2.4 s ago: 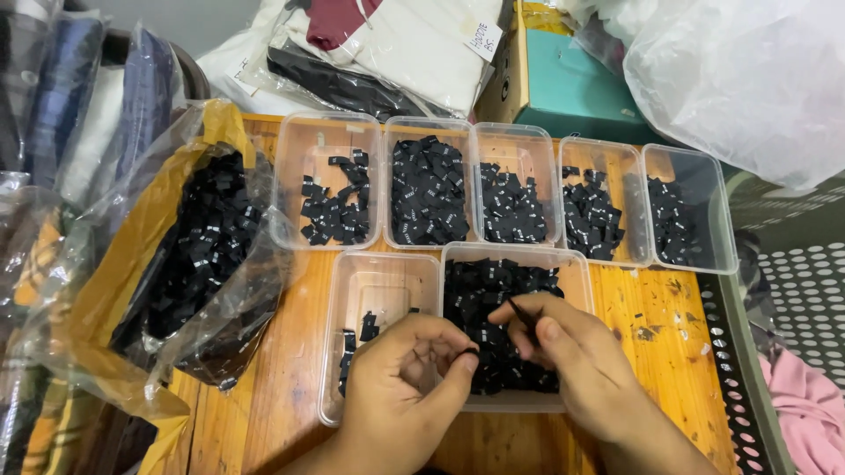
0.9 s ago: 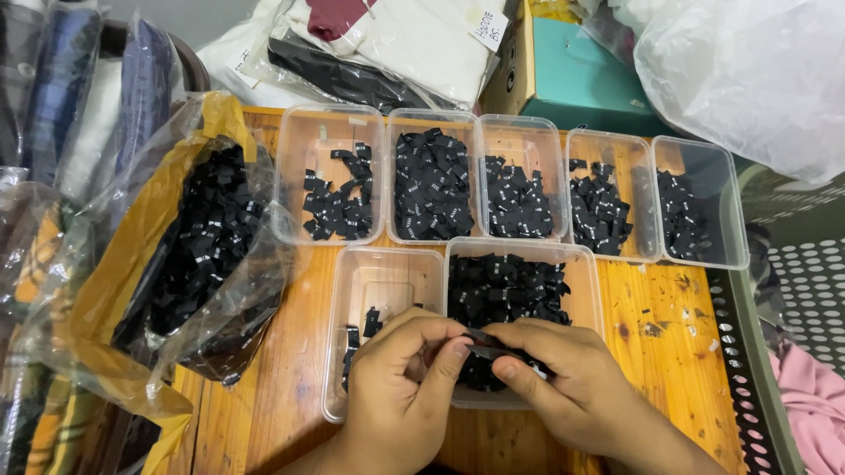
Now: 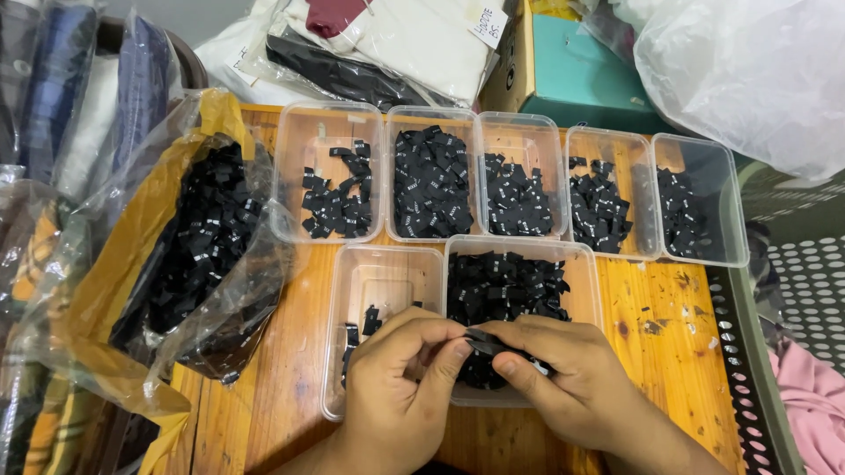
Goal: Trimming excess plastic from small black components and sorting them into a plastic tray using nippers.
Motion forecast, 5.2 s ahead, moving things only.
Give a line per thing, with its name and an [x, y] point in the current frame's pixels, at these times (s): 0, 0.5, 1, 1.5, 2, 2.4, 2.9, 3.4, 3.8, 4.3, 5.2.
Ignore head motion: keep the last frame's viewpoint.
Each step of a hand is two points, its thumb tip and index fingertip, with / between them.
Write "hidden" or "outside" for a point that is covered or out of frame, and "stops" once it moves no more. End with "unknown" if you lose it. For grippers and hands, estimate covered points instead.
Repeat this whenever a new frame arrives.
right hand: [498, 363]/[471, 334] [498, 363]/[475, 337] [498, 363]/[474, 338] [498, 363]/[473, 338] [497, 366]/[475, 338] [499, 364]/[475, 336] [497, 364]/[475, 336] [499, 365]/[478, 334] [506, 364]/[488, 331] [500, 369]/[494, 347] [501, 367]/[499, 355]

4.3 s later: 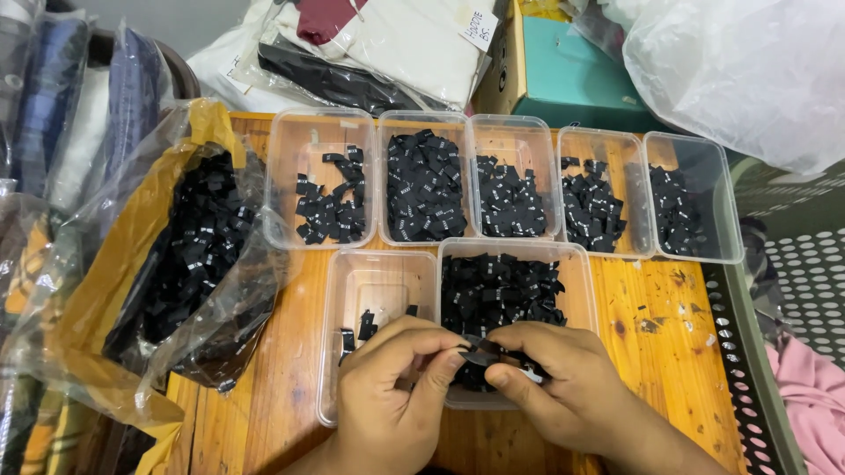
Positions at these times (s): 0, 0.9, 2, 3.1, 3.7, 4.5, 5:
black-handled nippers: [500, 358] [501, 357] [500, 357] [526, 327] [526, 317] [527, 315] [547, 333]
small black tag: [463, 348] [463, 347] [465, 351] [470, 345] [438, 346] [460, 335] [481, 316]
left hand: [458, 348]/[461, 347] [459, 350]/[462, 342] [463, 350]/[470, 345] [463, 350]/[469, 335] [449, 347]/[438, 344] [444, 338]/[458, 334] [462, 363]/[483, 314]
right hand: [492, 372]/[487, 350] [493, 370]/[492, 357] [490, 373]/[492, 355] [520, 335]/[508, 329] [522, 320]/[502, 319] [525, 317]/[503, 316] [511, 359]/[502, 338]

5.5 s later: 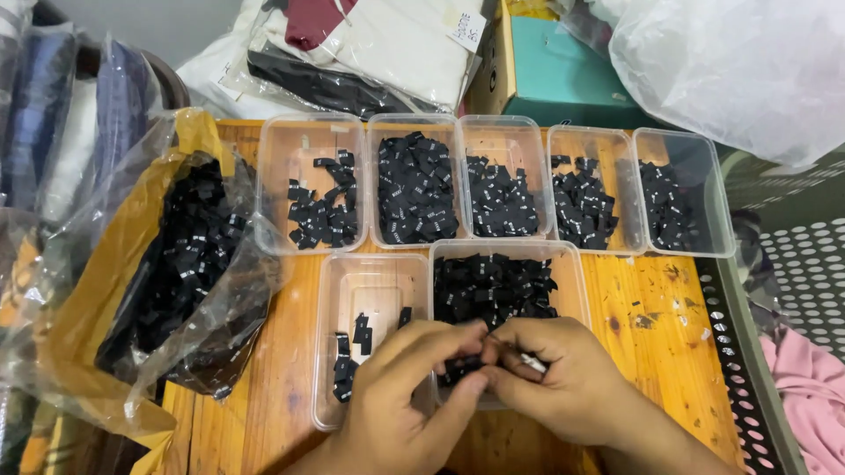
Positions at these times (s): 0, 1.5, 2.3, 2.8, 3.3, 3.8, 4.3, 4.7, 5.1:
black-handled nippers: [519, 356] [493, 336] [472, 353] [470, 354] [468, 354] [469, 354] [477, 344] [478, 343] [525, 330]
small black tag: [465, 364] [430, 323] [434, 338] [434, 339] [433, 338] [434, 338] [437, 338] [435, 335] [456, 336]
left hand: [480, 376]/[478, 324] [428, 336]/[422, 299] [426, 347]/[435, 342] [429, 347]/[435, 346] [427, 347]/[436, 346] [428, 345]/[434, 344] [426, 345]/[436, 344] [426, 341]/[435, 337] [458, 351]/[456, 322]
right hand: [482, 372]/[494, 369] [507, 352]/[471, 340] [479, 375]/[461, 347] [478, 375]/[463, 368] [477, 377]/[459, 367] [476, 374]/[460, 370] [490, 365]/[470, 359] [490, 366]/[473, 356] [494, 347]/[488, 326]

